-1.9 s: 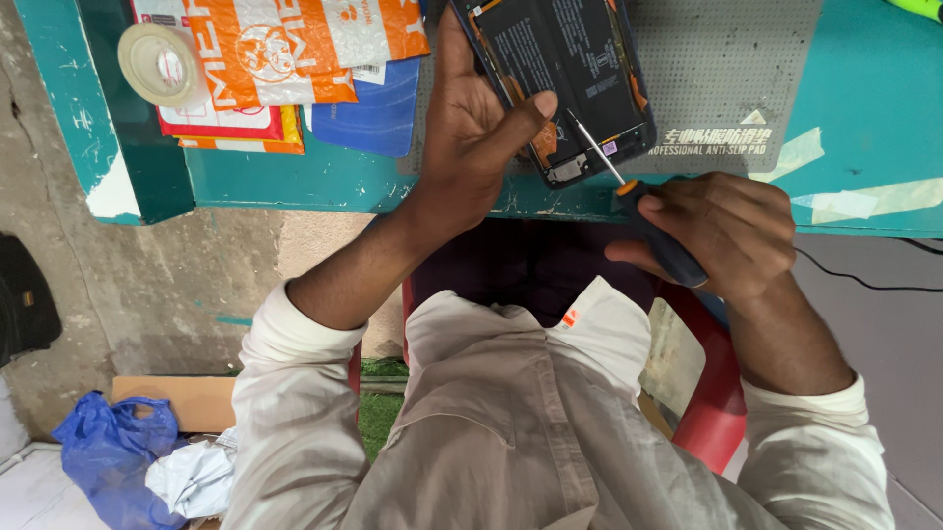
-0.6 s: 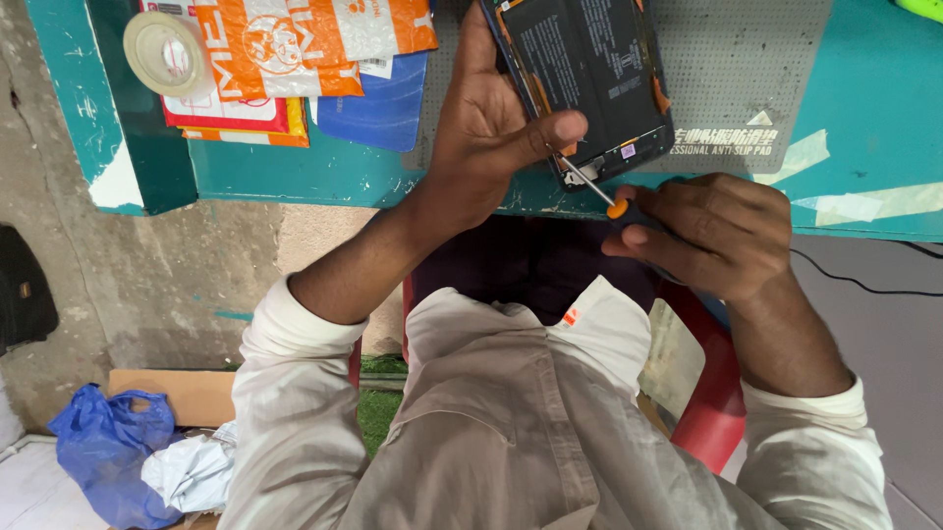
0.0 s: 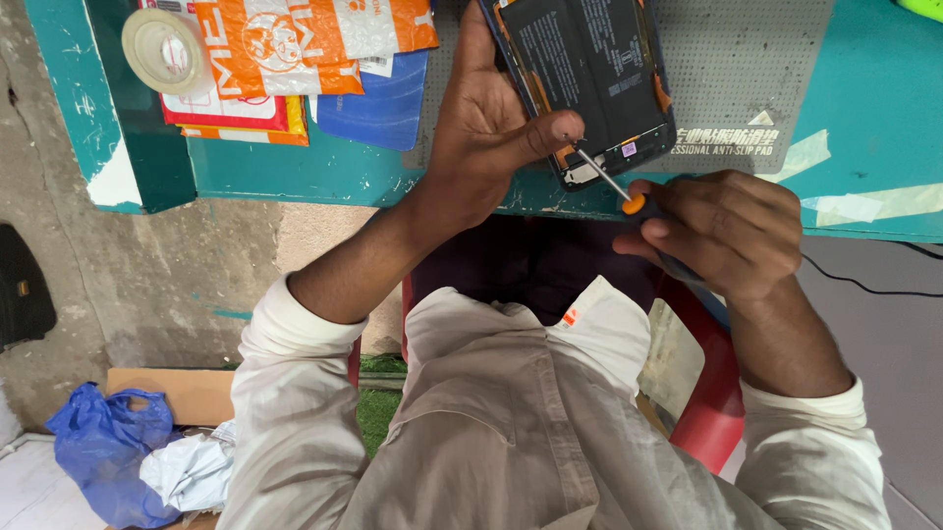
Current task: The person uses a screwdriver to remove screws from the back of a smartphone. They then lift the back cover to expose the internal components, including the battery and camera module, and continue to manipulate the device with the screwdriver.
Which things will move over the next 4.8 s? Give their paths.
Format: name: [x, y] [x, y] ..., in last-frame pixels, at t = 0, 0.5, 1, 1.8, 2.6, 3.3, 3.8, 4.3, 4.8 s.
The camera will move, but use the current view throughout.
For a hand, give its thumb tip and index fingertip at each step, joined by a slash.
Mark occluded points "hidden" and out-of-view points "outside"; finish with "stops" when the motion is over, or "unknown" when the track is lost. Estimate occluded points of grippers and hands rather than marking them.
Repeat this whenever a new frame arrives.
black and orange screwdriver: [642, 209] [644, 212] [636, 188] [649, 192] [638, 181] [631, 187] [641, 187] [704, 179] [677, 240]
left hand: [571, 129]/outside [565, 119]/outside [570, 124]/outside [562, 108]/outside [551, 104]/outside [560, 102]/outside [553, 101]/outside [549, 113]/outside [591, 187]/outside
right hand: [613, 235]/[651, 223] [616, 239]/[657, 221] [620, 211]/[629, 214] [625, 215]/[643, 222] [625, 198]/[636, 210] [623, 201]/[629, 212] [627, 201]/[642, 222] [687, 183]/[700, 202] [618, 252]/[668, 265]

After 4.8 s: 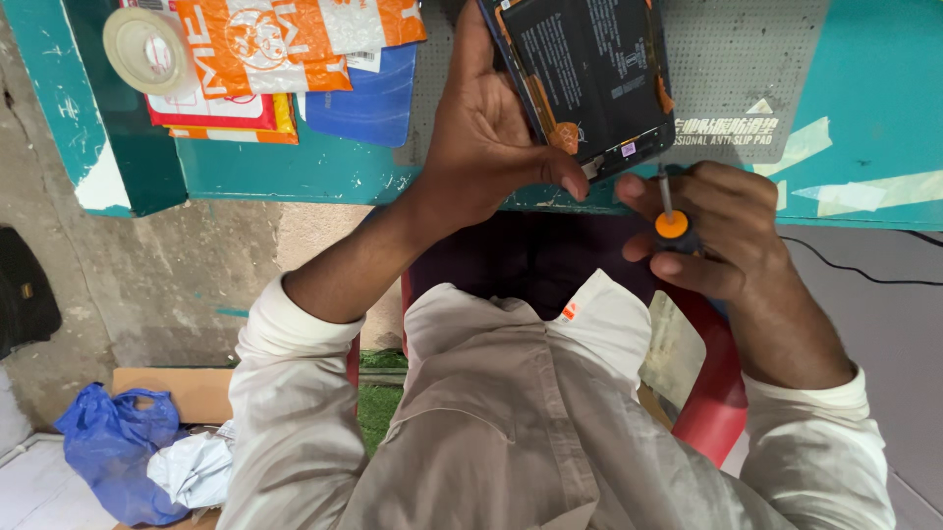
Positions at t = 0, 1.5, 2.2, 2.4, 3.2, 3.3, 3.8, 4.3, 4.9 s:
blue smartphone with exposed battery: [579, 47] [539, 44] [541, 59] [580, 55] [618, 118] [618, 120] [611, 125] stops
black and orange screwdriver: [673, 230] [791, 133] [683, 191] [697, 191] [690, 186] [692, 185] [710, 168] stops
left hand: [586, 177]/outside [486, 56]/outside [516, 80]/[500, 6] [562, 106]/[534, 10] [572, 167]/[579, 93] [571, 170]/[578, 97] [566, 168]/[573, 97] stops
right hand: [615, 243]/[663, 257] [732, 235]/[810, 166] [673, 228]/[713, 197] [666, 218]/[707, 210] [650, 225]/[696, 208] [650, 223]/[697, 207] [661, 196]/[724, 192] stops

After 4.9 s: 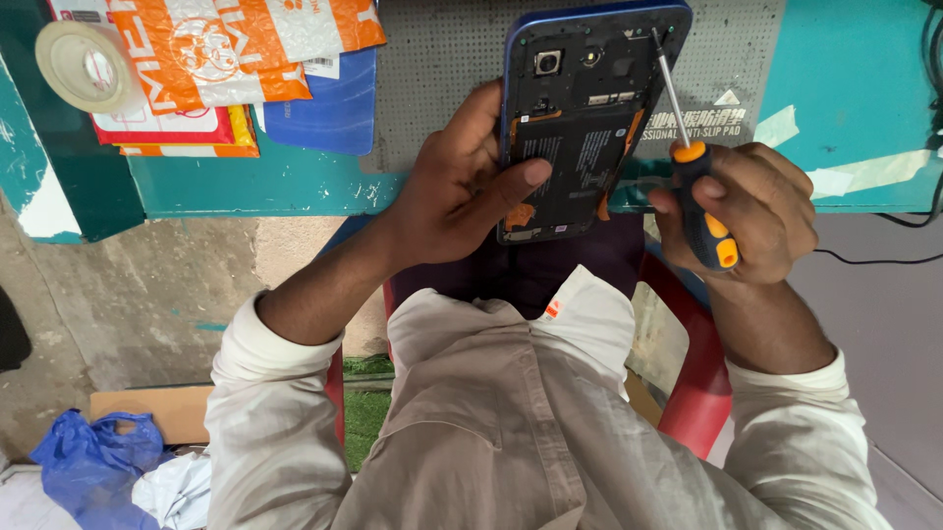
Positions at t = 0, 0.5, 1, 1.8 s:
black and orange screwdriver: [691, 159] [693, 153] [744, 122] [694, 30]
right hand: [642, 185]/[710, 182] [649, 165]/[712, 175] [691, 156]/[760, 140] [663, 97]/[689, 67]

